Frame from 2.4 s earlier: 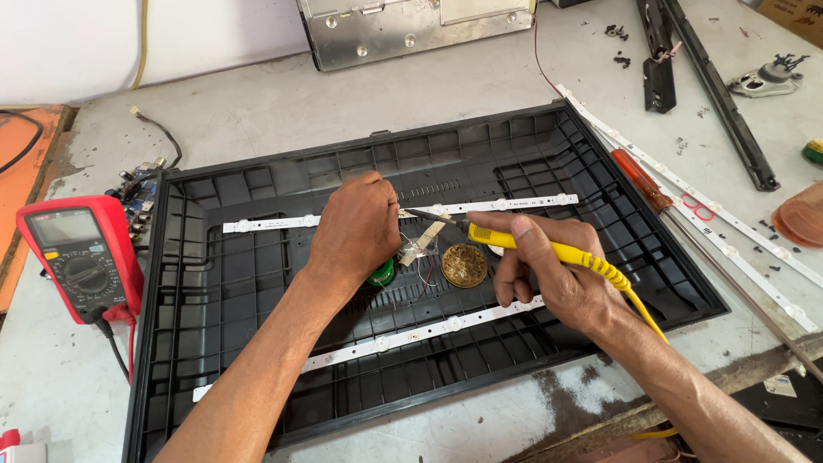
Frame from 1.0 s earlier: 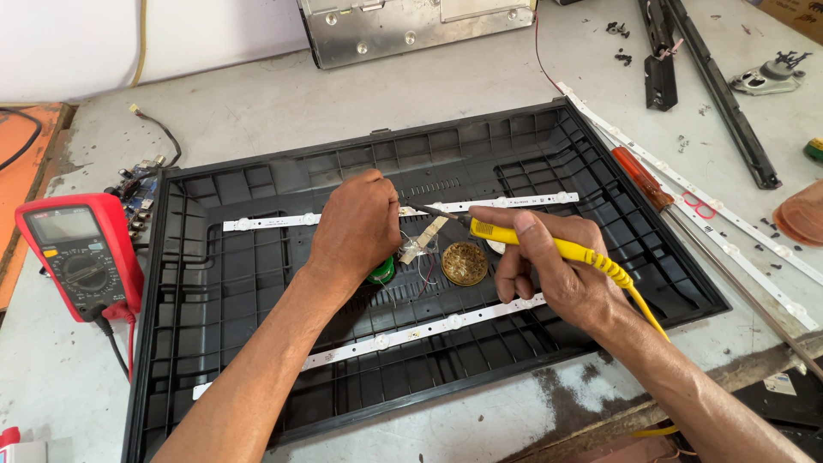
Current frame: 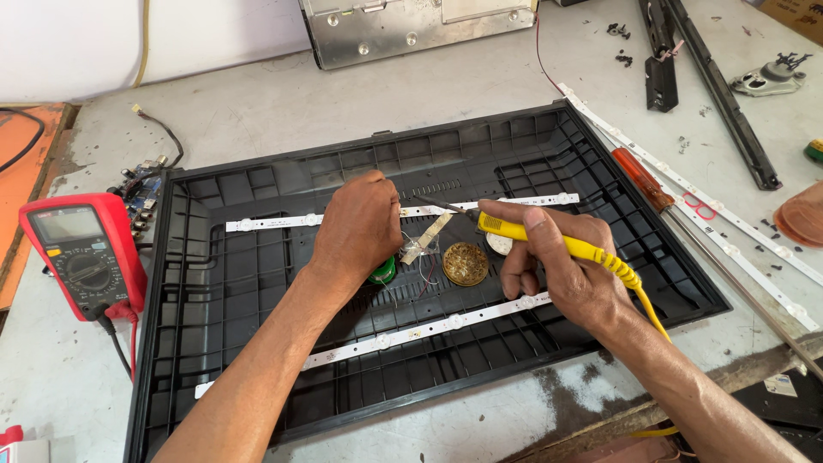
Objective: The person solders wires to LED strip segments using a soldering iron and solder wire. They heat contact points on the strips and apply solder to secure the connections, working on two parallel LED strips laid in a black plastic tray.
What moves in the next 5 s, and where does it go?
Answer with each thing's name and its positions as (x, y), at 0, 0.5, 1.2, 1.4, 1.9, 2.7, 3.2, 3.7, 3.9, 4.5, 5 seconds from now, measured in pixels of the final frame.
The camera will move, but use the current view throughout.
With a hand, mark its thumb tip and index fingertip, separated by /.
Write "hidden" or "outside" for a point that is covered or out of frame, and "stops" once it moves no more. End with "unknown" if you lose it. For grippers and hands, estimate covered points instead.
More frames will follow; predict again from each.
yellow soldering iron: (507, 228) (526, 217) (522, 208) (500, 218) (502, 210) (469, 251) (482, 242) (528, 219) (535, 216) (541, 205) (511, 198)
green solder wire spool: (383, 270) (383, 270) (374, 265) (358, 261) (344, 263) (301, 269) stops
round tin of flux: (465, 264) (465, 264) (465, 264) (465, 264) (474, 248) (468, 242) (465, 237) (465, 237) (465, 237) (465, 237) (475, 232)
black plastic tray: (415, 268) (415, 268) (415, 268) (415, 268) (415, 268) (415, 268) (398, 263) (390, 263) stops
left hand: (395, 206)/(389, 212) (408, 207)/(397, 206) (381, 293)/(388, 275) (341, 283)/(360, 270) (376, 320)/(377, 311) (359, 355)/(366, 347) (409, 281)/(428, 279) (424, 286)/(430, 280) (442, 271)/(443, 267) (439, 256)/(443, 250) (439, 263)/(442, 256)
right hand: (530, 212)/(486, 208) (556, 203)/(511, 194) (478, 269)/(490, 209) (464, 295)/(471, 226) (476, 270)/(478, 209) (459, 333)/(450, 272) (458, 318)/(457, 255) (482, 274)/(503, 220) (498, 252)/(507, 213) (493, 255)/(509, 203) (480, 257)/(486, 198)

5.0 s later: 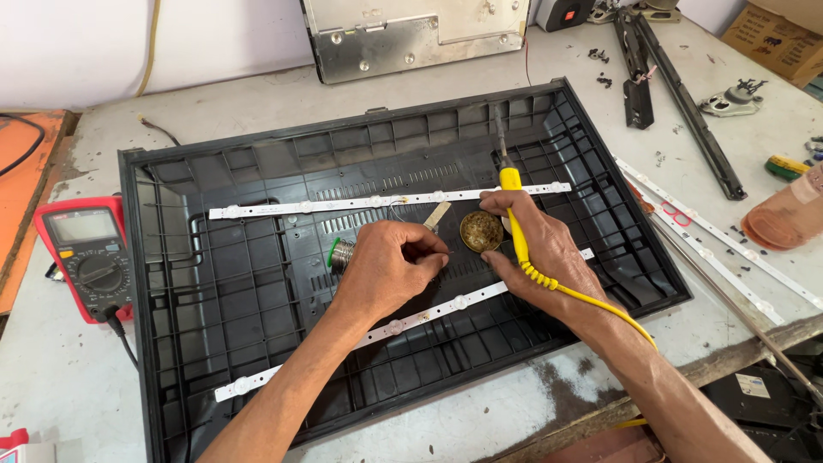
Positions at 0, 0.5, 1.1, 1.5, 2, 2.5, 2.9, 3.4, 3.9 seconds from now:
yellow soldering iron: (513, 201) (513, 207) (505, 214) (499, 217) (515, 220) (584, 317) (577, 314) (569, 314) (562, 323)
round tin of flux: (481, 231) (470, 245) (462, 254) (459, 259) (466, 261) stops
right hand: (484, 256)/(491, 200) (468, 269)/(489, 215) (456, 282)/(482, 226) (454, 289)/(477, 230) (471, 276)/(490, 220) (645, 313)/(575, 297) (640, 306)/(572, 297) (624, 307)/(565, 296) (604, 312)/(554, 303)

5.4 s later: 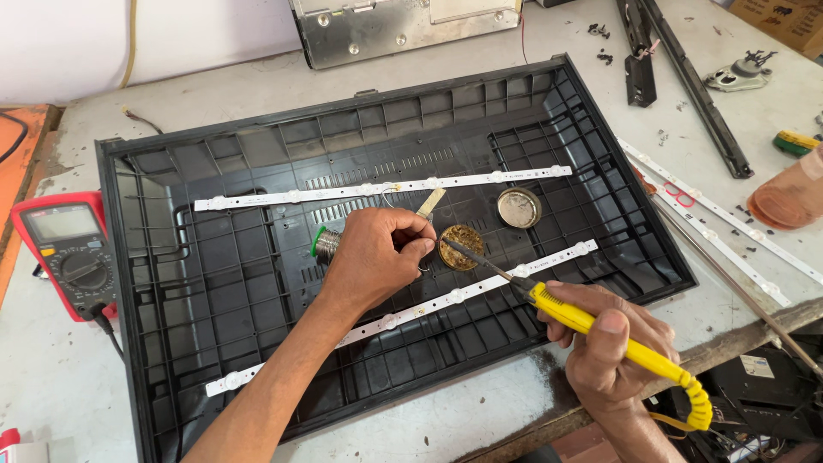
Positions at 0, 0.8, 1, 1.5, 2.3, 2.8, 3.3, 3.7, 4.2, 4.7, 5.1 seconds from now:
yellow soldering iron: (563, 313) (574, 317) (571, 320) (585, 321) (583, 317) (584, 317) (582, 317) (575, 312) stops
left hand: (428, 244)/(434, 243) (429, 244)/(434, 242) (427, 241)/(432, 235) (399, 275)/(417, 262) (418, 270)/(419, 268) (420, 273)/(417, 267) (421, 254)/(407, 259) stops
right hand: (611, 303)/(557, 289) (628, 304)/(566, 298) (627, 307)/(566, 300) (651, 307)/(578, 305) (640, 304)/(576, 300) (641, 304)/(576, 299) (641, 303)/(575, 299) (633, 297)/(569, 293) (622, 292)/(562, 290) stops

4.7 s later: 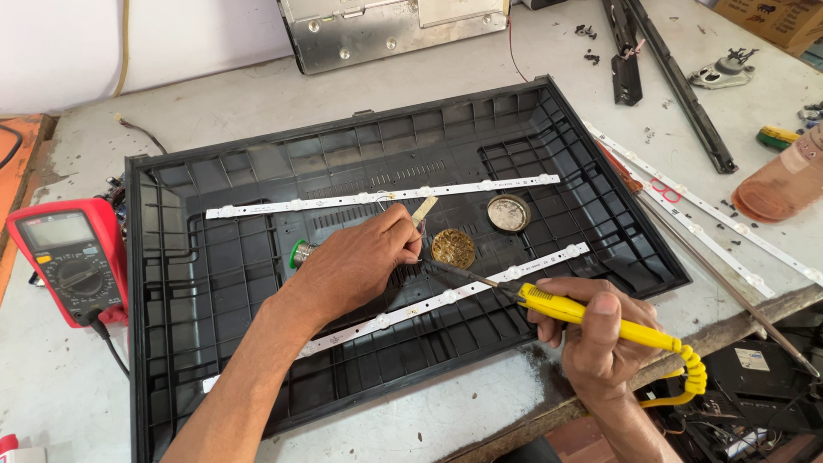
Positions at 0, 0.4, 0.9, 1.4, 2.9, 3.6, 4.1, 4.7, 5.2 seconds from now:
yellow soldering iron: (554, 306) (555, 305) (571, 289) (568, 288) (567, 288) (568, 298) (563, 300) (558, 300) (556, 299)
left hand: (411, 255)/(398, 262) (411, 254)/(396, 260) (417, 247)/(412, 242) (427, 252)/(418, 245) (411, 249)/(418, 244) (419, 248)/(419, 246) (418, 260)/(416, 256) stops
right hand: (602, 287)/(547, 289) (601, 286)/(547, 287) (631, 292)/(573, 271) (623, 293)/(567, 270) (622, 291)/(565, 271) (625, 281)/(564, 282) (618, 283)/(559, 282) (610, 282)/(553, 283) (610, 282)/(553, 283)

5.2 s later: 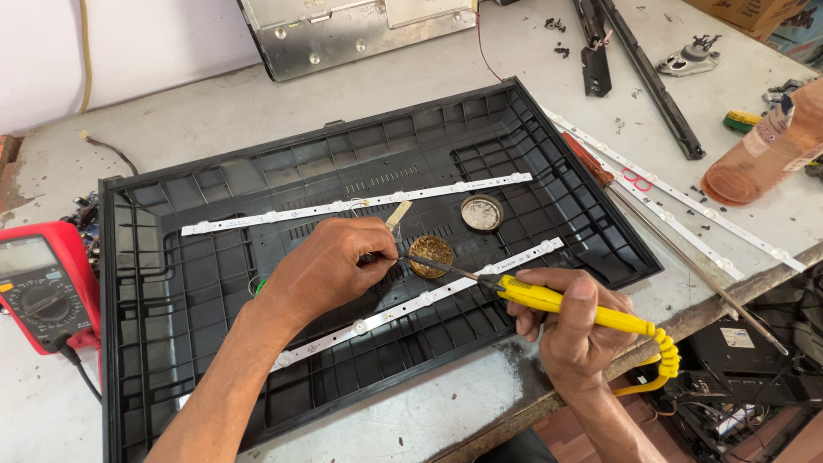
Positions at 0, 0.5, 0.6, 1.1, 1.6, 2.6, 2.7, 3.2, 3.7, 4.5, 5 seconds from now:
yellow soldering iron: (530, 296) (531, 296) (531, 296) (531, 296) (531, 296) (532, 297) (532, 297) (545, 271) (506, 222) (441, 235) (417, 244)
round tin of flux: (431, 256) (431, 256) (431, 256) (431, 256) (431, 256) (431, 256) (431, 256) (431, 256) (431, 256) (418, 233) hidden
black plastic tray: (370, 264) (370, 264) (370, 264) (370, 264) (370, 264) (370, 264) (370, 264) (370, 264) (370, 264) (370, 276) (365, 282)
thin lead wire: (399, 256) (399, 257) (399, 257) (399, 257) (399, 257) (399, 258) (399, 259) (398, 255) (390, 264) stops
left hand: (393, 263)/(388, 264) (394, 262)/(389, 262) (394, 263)/(388, 264) (394, 264)/(389, 266) (392, 263)/(390, 265) (394, 264)/(390, 267) (392, 263)/(390, 265) (391, 267)/(390, 262) (355, 259)/(370, 254) (333, 270)/(354, 263) (272, 282)/(290, 259)
right hand: (581, 276)/(528, 279) (582, 277)/(528, 280) (580, 276)/(527, 280) (578, 276)/(525, 280) (581, 276)/(527, 279) (581, 276)/(527, 280) (582, 276)/(528, 280) (580, 290)/(551, 249) (473, 258)/(485, 232) (440, 311)/(425, 254) (421, 306)/(398, 262)

